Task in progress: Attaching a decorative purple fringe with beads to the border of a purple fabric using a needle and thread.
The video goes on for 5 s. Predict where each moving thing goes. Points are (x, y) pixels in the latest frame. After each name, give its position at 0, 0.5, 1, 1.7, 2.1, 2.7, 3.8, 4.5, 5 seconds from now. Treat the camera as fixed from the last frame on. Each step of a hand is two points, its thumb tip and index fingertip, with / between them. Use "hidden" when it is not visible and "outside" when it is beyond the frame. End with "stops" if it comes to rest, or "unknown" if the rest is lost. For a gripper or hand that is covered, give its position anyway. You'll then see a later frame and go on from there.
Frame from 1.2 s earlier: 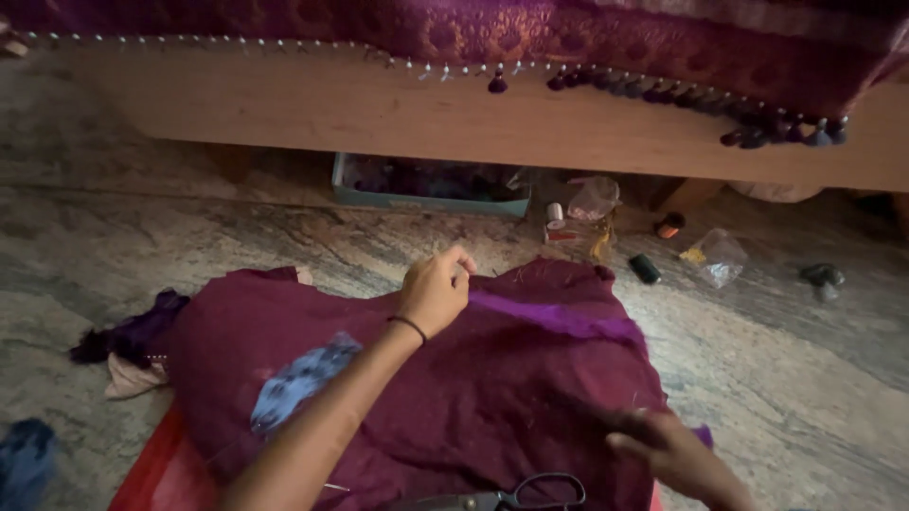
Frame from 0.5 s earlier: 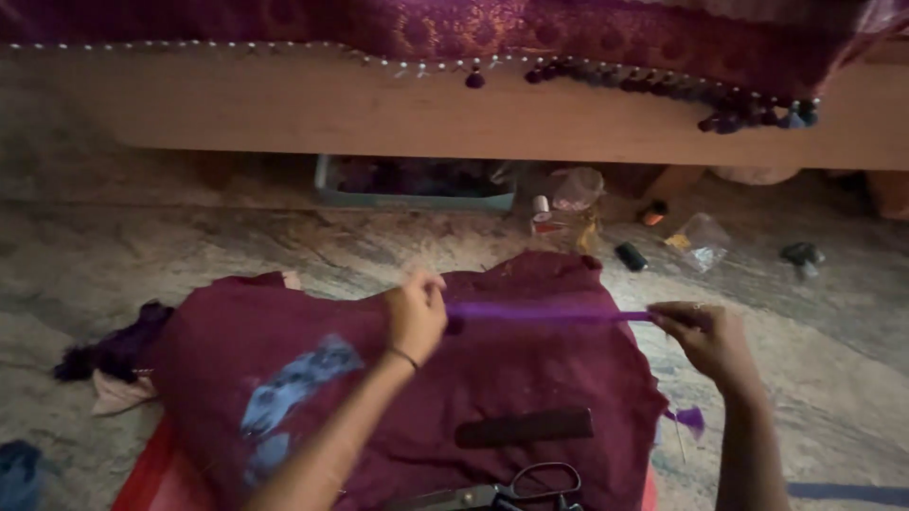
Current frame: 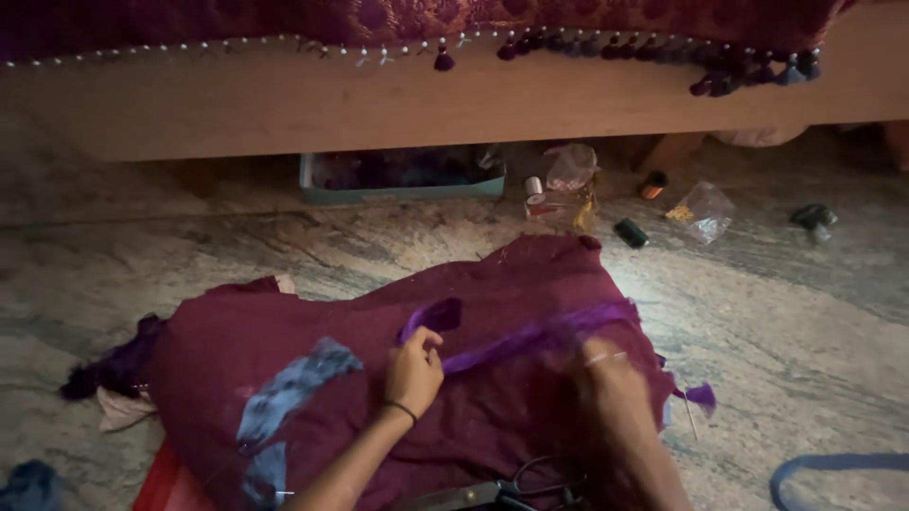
purple silk thread bundle: (500, 348) (505, 349) (484, 358) stops
dark brown comb: (573, 351) (641, 275) (615, 305) (585, 340) (589, 346) hidden hidden hidden hidden
left hand: (433, 347)/(436, 339) (440, 364)/(445, 359) (402, 387)/(411, 382) (401, 392)/(410, 386) (400, 390)/(408, 387) (400, 390)/(408, 388) (397, 392)/(405, 391) stops
right hand: (569, 377)/(562, 353) (642, 306)/(652, 277) (583, 346)/(566, 329) (603, 328)/(595, 316) (611, 340)/(609, 320) (531, 356)/(520, 341) (615, 327)/(608, 314) (543, 367)/(529, 349) (584, 359)/(560, 340)

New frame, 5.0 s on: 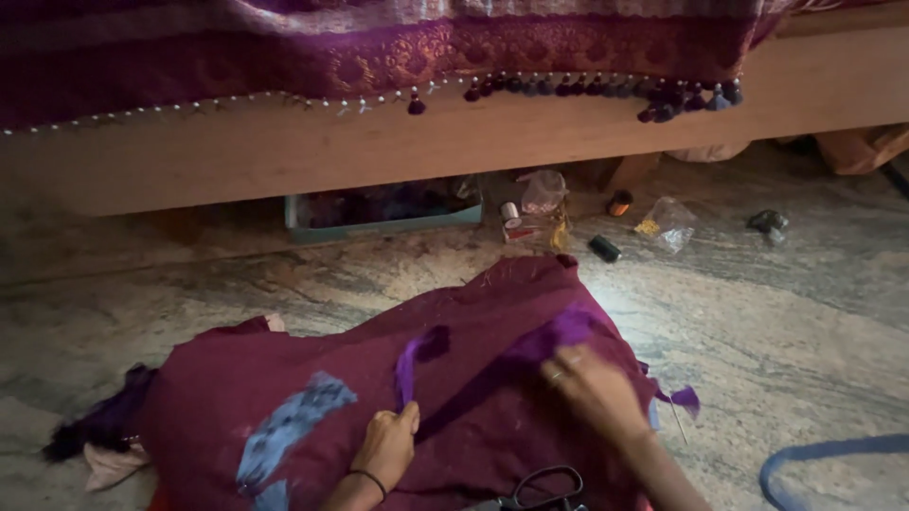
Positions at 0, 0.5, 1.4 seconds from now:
dark brown comb: hidden (583, 335) (615, 333)
right hand: (583, 376)/(558, 357) (594, 352)/(589, 331) (629, 339)/(627, 329)

